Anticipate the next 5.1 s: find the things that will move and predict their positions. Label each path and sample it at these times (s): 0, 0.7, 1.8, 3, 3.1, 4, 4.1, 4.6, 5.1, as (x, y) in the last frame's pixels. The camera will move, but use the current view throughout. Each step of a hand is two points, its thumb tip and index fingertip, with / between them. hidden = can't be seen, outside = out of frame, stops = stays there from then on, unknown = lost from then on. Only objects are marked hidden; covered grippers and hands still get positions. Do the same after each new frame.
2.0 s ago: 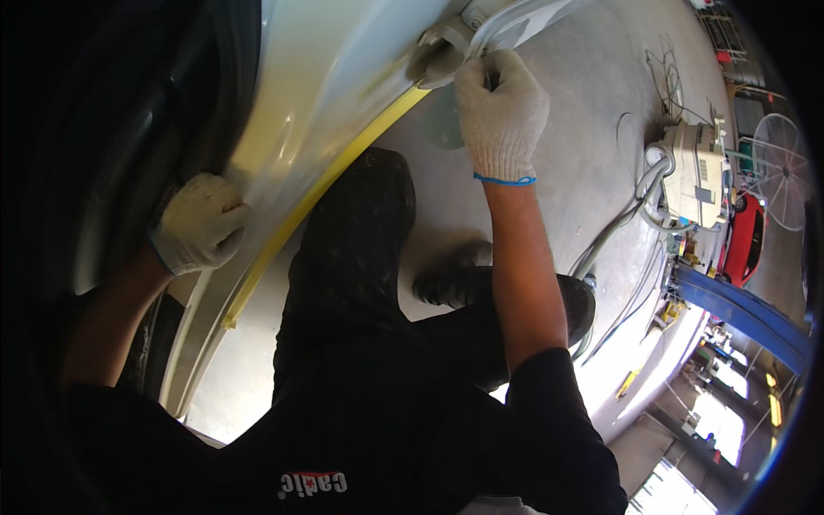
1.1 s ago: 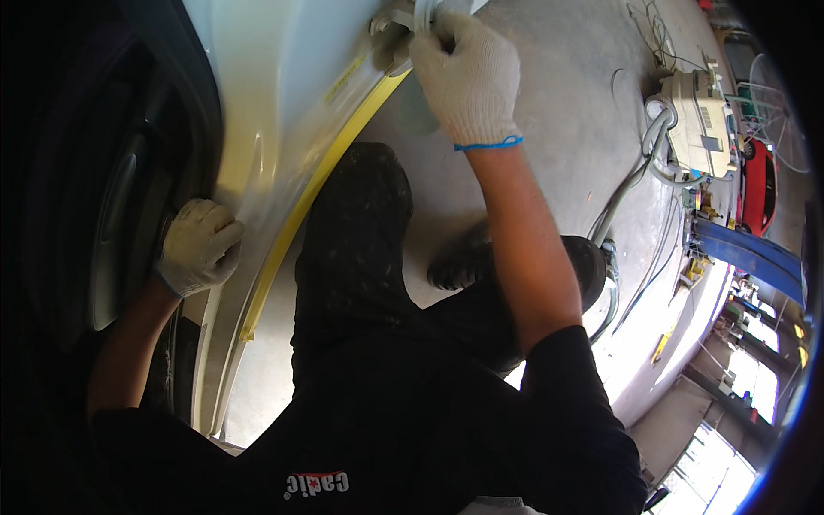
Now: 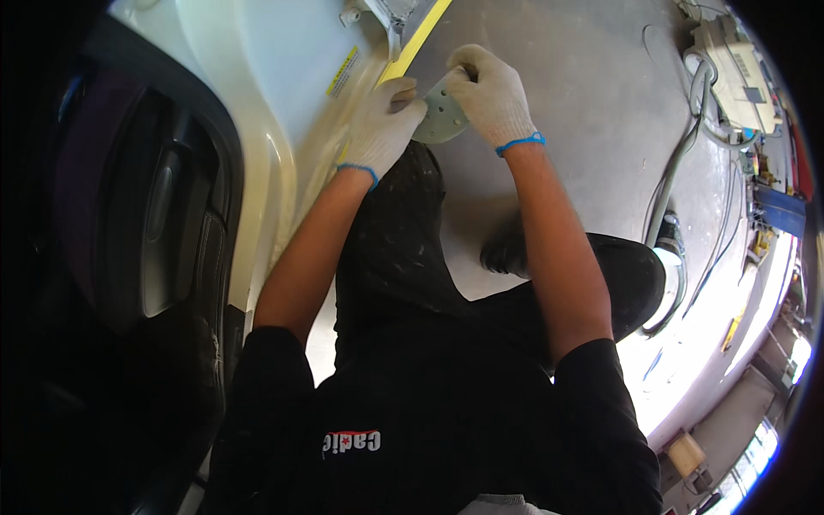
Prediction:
blue-green perforated sanding disc: (442, 113) (424, 61) (406, 53) (397, 69) hidden hidden hidden hidden (432, 60)
left hand: (423, 89)/(414, 84) (413, 66)/(413, 62) (399, 53)/(398, 53) (387, 56)/(387, 53) (399, 56)/(394, 54) (372, 13)/(374, 13) (379, 20)/(379, 18) (373, 12)/(374, 15) (392, 47)/(381, 53)
right hand: (452, 69)/(453, 64) (401, 44)/(408, 44) (394, 44)/(399, 44) (391, 74)/(396, 49) (386, 83)/(395, 50) (380, 41)/(384, 5) (390, 47)/(395, 15) (387, 37)/(387, 8) (434, 62)/(429, 47)

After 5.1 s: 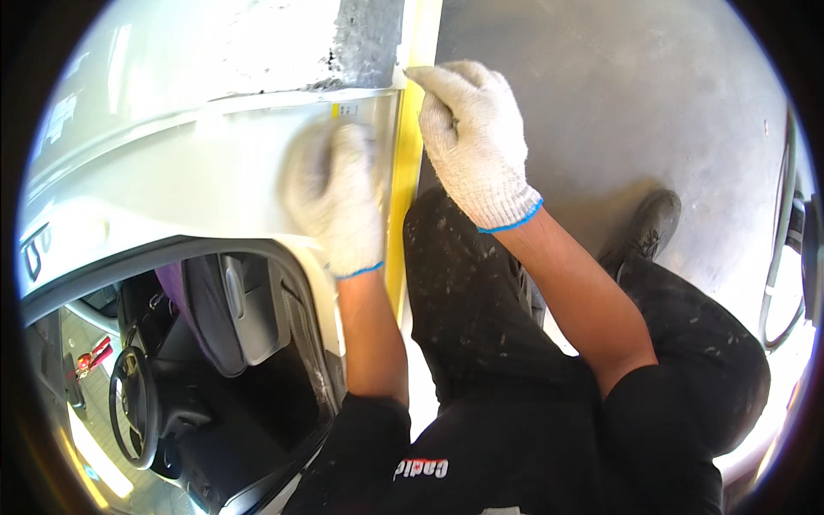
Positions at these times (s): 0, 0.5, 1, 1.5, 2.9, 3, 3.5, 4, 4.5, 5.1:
blue-green perforated sanding disc: (431, 93) (424, 82) (334, 88) (356, 69) (421, 84) (427, 81) (399, 83) (409, 83) (404, 99) (404, 136)
left hand: (355, 112)/(355, 118) (338, 74)/(315, 71) (390, 193)/(379, 167) (406, 253)/(410, 228) (405, 260)/(409, 232) stops
right hand: (434, 96)/(419, 75) (421, 51)/(407, 39) (298, 100)/(311, 76) (332, 82)/(348, 61) (390, 87)/(420, 79) (400, 93)/(417, 78) (360, 91)/(382, 81) (381, 86)/(402, 81) (383, 72)/(399, 68) (383, 73)/(403, 80)

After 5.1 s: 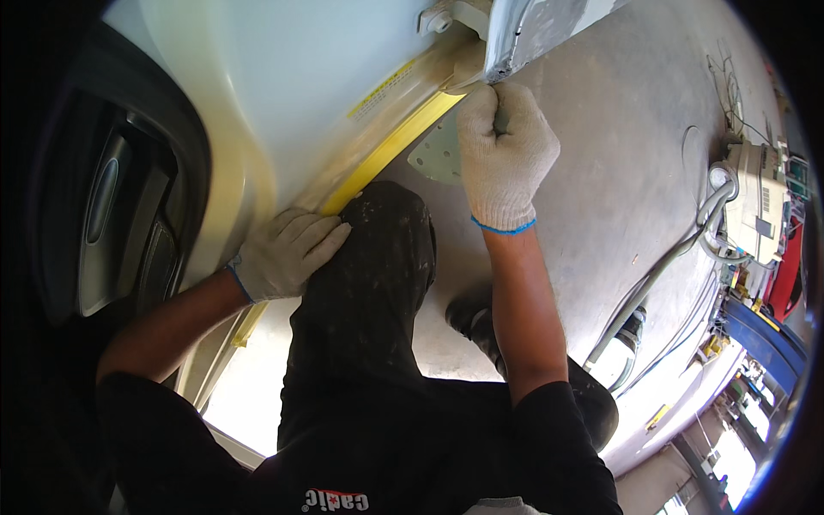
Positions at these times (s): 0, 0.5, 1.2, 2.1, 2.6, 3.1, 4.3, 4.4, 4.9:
blue-green perforated sanding disc: (447, 148) (441, 142) (464, 134) (483, 118) hidden hidden (456, 132) (461, 133) (473, 144)
right hand: (485, 90)/(488, 107) (476, 98)/(481, 115) (469, 96)/(478, 113) (459, 100)/(476, 103) (457, 96)/(470, 98) (460, 97)/(472, 95) (464, 93)/(473, 116) (461, 97)/(468, 118) (474, 91)/(487, 112)

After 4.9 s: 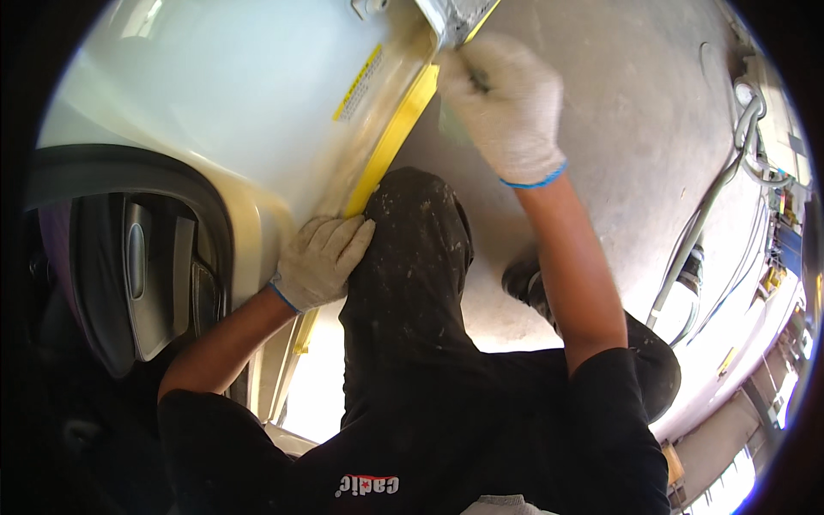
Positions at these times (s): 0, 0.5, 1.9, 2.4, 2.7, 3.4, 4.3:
blue-green perforated sanding disc: (458, 109) (436, 125) (416, 132) (465, 120) (468, 65) (444, 97) (466, 101)
left hand: (347, 252)/(367, 222) (352, 256)/(368, 223) (347, 258)/(370, 233) (353, 251)/(372, 225) (352, 247)/(364, 220) (344, 245)/(353, 223) (417, 417)/(404, 410)
right hand: (441, 56)/(463, 72) (444, 77)/(453, 84) (455, 50)/(456, 57) (451, 51)/(470, 56) (427, 44)/(461, 54) (398, 42)/(431, 40) (430, 59)/(477, 42)

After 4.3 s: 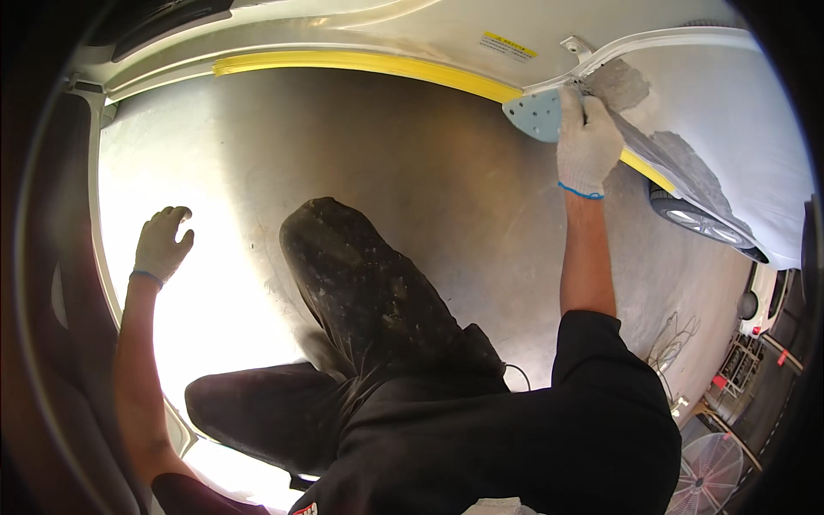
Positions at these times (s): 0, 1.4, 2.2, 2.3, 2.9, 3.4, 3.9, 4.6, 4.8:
blue-green perforated sanding disc: (541, 115) (449, 260) (275, 414) (246, 402) (414, 252) (417, 258) (349, 399) (357, 422) (356, 466)
left hand: (189, 235)/(189, 217) (172, 425)/(171, 424) (187, 376)/(183, 371) (187, 379)/(183, 374) (234, 465)/(224, 462) (271, 490)/(265, 483) (276, 490)/(265, 484) (291, 462)/(280, 453) (310, 459)/(300, 454)
right hand: (566, 87)/(578, 112) (430, 210)/(439, 197) (225, 398)/(221, 376) (210, 395)/(216, 382) (419, 259)/(408, 251) (398, 252)/(388, 252) (351, 399)/(331, 399) (355, 427)/(346, 424) (353, 472)/(343, 472)

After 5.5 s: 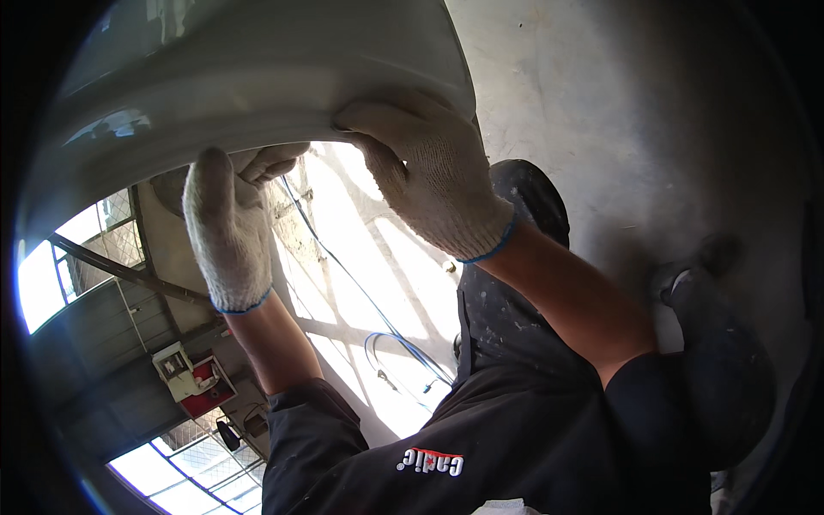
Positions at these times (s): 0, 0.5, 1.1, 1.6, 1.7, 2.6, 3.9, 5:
left hand: (277, 151)/(273, 113) (256, 121)/(265, 118) (251, 125)/(242, 109) (239, 141)/(232, 124) (237, 146)/(232, 126) (466, 218)/(438, 186) (254, 127)/(272, 136) (245, 142)/(259, 144)
right hand: (359, 139)/(350, 125) (356, 142)/(345, 126) (372, 140)/(367, 126) (373, 146)/(363, 134) (361, 148)/(353, 134) (420, 172)/(421, 165) (375, 158)/(365, 143) (378, 163)/(368, 153)

